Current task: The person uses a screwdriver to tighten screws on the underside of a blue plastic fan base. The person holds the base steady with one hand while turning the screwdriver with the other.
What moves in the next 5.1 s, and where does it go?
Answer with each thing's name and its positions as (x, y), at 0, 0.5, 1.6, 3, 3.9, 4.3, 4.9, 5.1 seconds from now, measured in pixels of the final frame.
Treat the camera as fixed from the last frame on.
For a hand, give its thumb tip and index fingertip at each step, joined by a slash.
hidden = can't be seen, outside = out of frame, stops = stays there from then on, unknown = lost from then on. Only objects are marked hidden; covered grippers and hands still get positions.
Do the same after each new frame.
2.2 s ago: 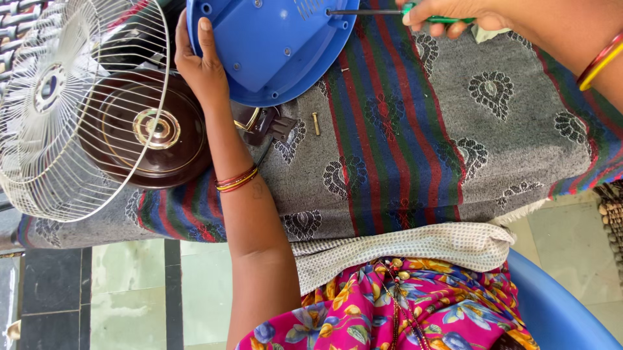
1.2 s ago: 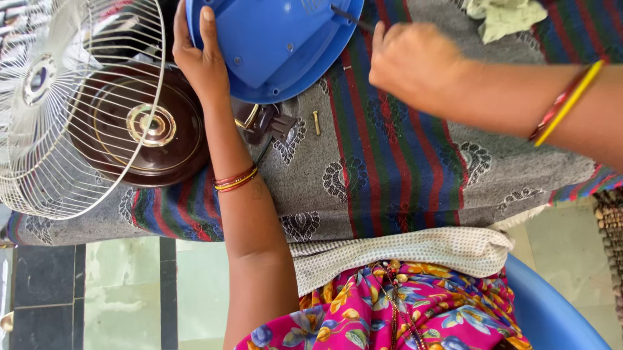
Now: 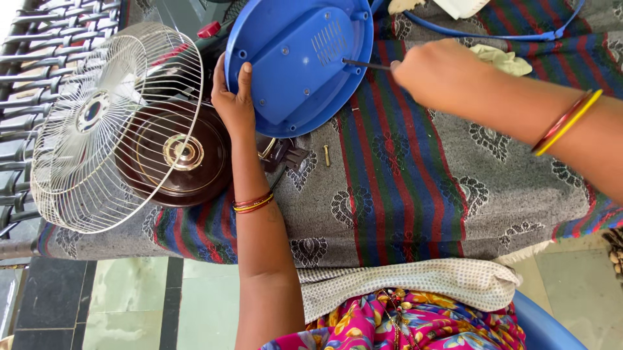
blue plastic fan base: (300, 60) (299, 58) (299, 65) (298, 64) (309, 82) (309, 87) (300, 92) (302, 92)
green-handled screwdriver: (389, 68) (401, 57) (397, 57) (386, 72) (491, 15) (438, 20) (412, 50) (408, 53)
left hand: (247, 65)/(228, 54) (246, 65)/(230, 54) (244, 70)/(230, 60) (240, 68)/(228, 58) (224, 83)/(222, 71) (220, 83)/(215, 72) (207, 106)/(208, 99) (211, 105)/(224, 94)
right hand: (403, 83)/(400, 69) (414, 65)/(405, 45) (415, 63)/(409, 48) (409, 89)/(393, 71) (478, 17)/(470, 37) (431, 39)/(433, 30) (404, 52)/(401, 57) (401, 56)/(399, 58)

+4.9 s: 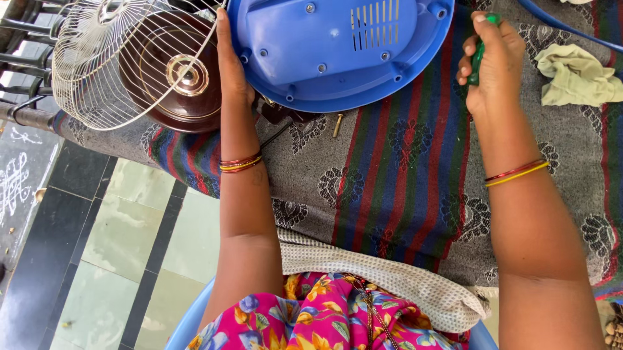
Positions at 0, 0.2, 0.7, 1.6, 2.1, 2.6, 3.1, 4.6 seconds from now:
blue plastic fan base: (336, 34) (335, 36) (326, 30) (337, 16) (341, 20) (342, 18) (346, 19) (352, 26)
green-handled screwdriver: (492, 19) (485, 22) (488, 22) (461, 71) (539, 11) outside outside (446, 134)
left hand: (218, 24)/(230, 12) (220, 24)/(246, 12) (211, 24)/(236, 16) (212, 17)/(239, 10) (215, 15)/(247, 16) (216, 12)/(246, 18) (225, 11)/(252, 11) (235, 12)/(267, 1)
right hand: (479, 20)/(474, 25) (473, 24)/(470, 25) (451, 42)/(469, 34) (442, 105)/(453, 89) (511, 36)/(521, 31) (520, 15)/(527, 14) (563, 21)/outside (455, 157)/(472, 152)

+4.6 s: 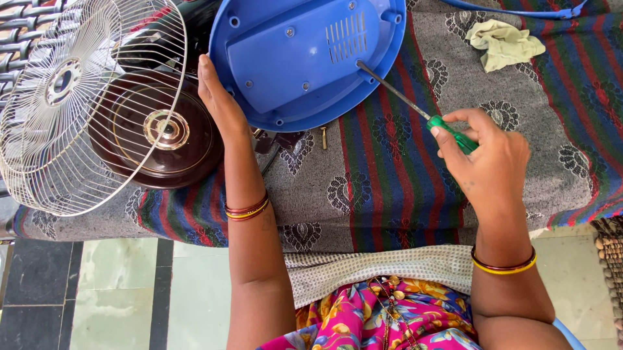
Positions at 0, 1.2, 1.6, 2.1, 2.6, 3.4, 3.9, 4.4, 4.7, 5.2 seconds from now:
blue plastic fan base: (308, 51) (299, 39) (296, 38) (292, 31) (292, 35) (296, 34) (298, 35) (300, 37) (300, 40) (326, 28)
green-handled screwdriver: (421, 113) (389, 62) (419, 46) (381, 58) (411, 51) (382, 49) (422, 55) outside outside (369, 62)
left hand: (201, 61)/(224, 47) (207, 61)/(229, 54) (206, 59)/(230, 53) (203, 57)/(227, 48) (203, 57)/(229, 56) (209, 56)/(233, 61) (208, 56)/(231, 52) (195, 58)/(224, 63) (193, 59)/(219, 62) (318, 97)/(312, 74)
right hand: (435, 128)/(446, 121) (412, 78)/(412, 71) (438, 56)/(439, 39) (403, 80)/(396, 58) (451, 49)/(437, 44) (403, 67)/(403, 61) (442, 73)/(445, 47) (459, 9)/outside outside (388, 52)/(420, 39)

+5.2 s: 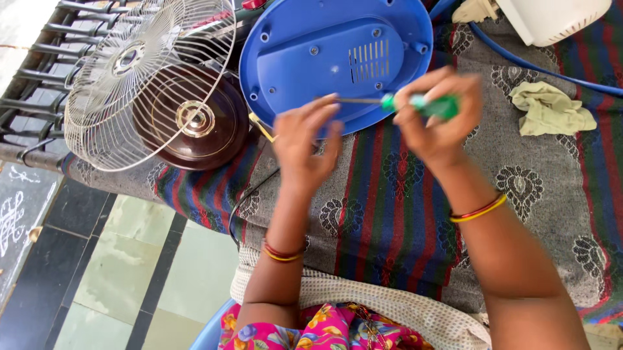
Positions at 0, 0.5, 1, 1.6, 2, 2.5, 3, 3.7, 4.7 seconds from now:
green-handled screwdriver: (382, 101) (282, 148) (261, 86) (323, 156) (348, 160) (315, 132) (315, 116) (319, 118) (320, 116)
left hand: (329, 120)/(326, 100) (298, 112)/(303, 100) (254, 67)/(249, 24) (328, 128)/(327, 99) (369, 166)/(367, 147) (332, 160)/(327, 154) (334, 151)/(332, 142) (340, 154)/(340, 142) (341, 148)/(339, 138)
right hand: (402, 96)/(435, 91) (450, 72)/(455, 67) (396, 86)/(426, 51) (349, 128)/(348, 104) (354, 134)/(341, 118) (414, 71)/(430, 42) (400, 88)/(421, 51) (402, 90)/(422, 58) (407, 90)/(421, 59)

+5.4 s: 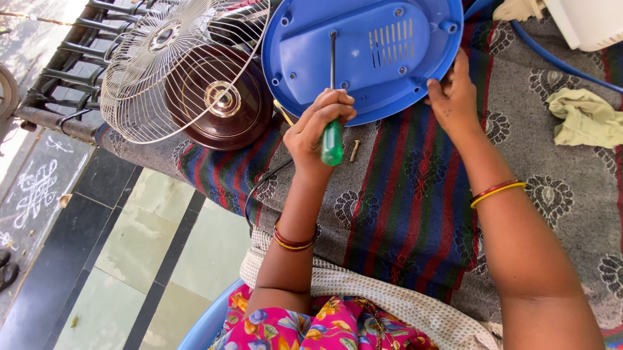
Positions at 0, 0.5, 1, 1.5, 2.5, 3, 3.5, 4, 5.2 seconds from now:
blue plastic fan base: (362, 49) (337, 49) (355, 47) (374, 61) (377, 72) stops
green-handled screwdriver: (333, 95) (362, 101) (486, 136) (424, 149) (408, 128) (408, 123) (410, 118) (411, 119) (413, 83)
left hand: (351, 112)/(347, 107) (377, 118)/(383, 97) (289, 13)/outside (302, 26)/(320, 18) (316, 43)/(323, 14) (317, 46)/(322, 14) (317, 43)/(321, 13) (317, 44)/(322, 13) (317, 42)/(330, 34)
right hand: (431, 81)/(450, 43) (389, 139)/(392, 107) (462, 180)/(454, 146) (428, 180)/(445, 154) (408, 154)/(419, 134) (407, 151)/(419, 130) (413, 146)/(422, 126) (414, 145)/(421, 125) (430, 111)/(440, 91)

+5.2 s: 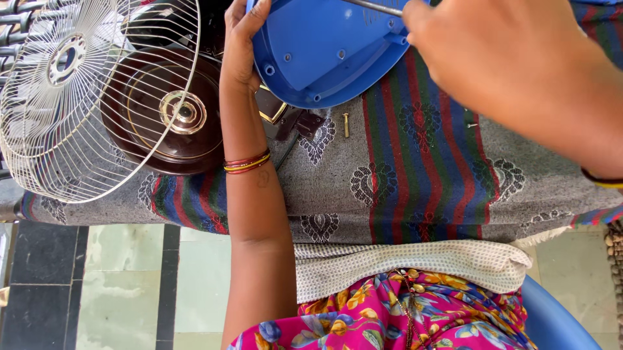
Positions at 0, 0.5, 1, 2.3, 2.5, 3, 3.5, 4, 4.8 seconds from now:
blue plastic fan base: (341, 24) (334, 20) (337, 22) (343, 9) (340, 10) (337, 12) stops
green-handled screwdriver: (401, 14) (402, 22) (401, 8) (399, 10) (409, 13) (419, 41) (408, 38) stops
right hand: (428, 39)/(433, 14) (411, 40)/(415, 26) (428, 31)/(437, 11) (430, 32)/outside (432, 37)/(422, 6) (443, 67)/(450, 38) (428, 60)/(431, 38) stops

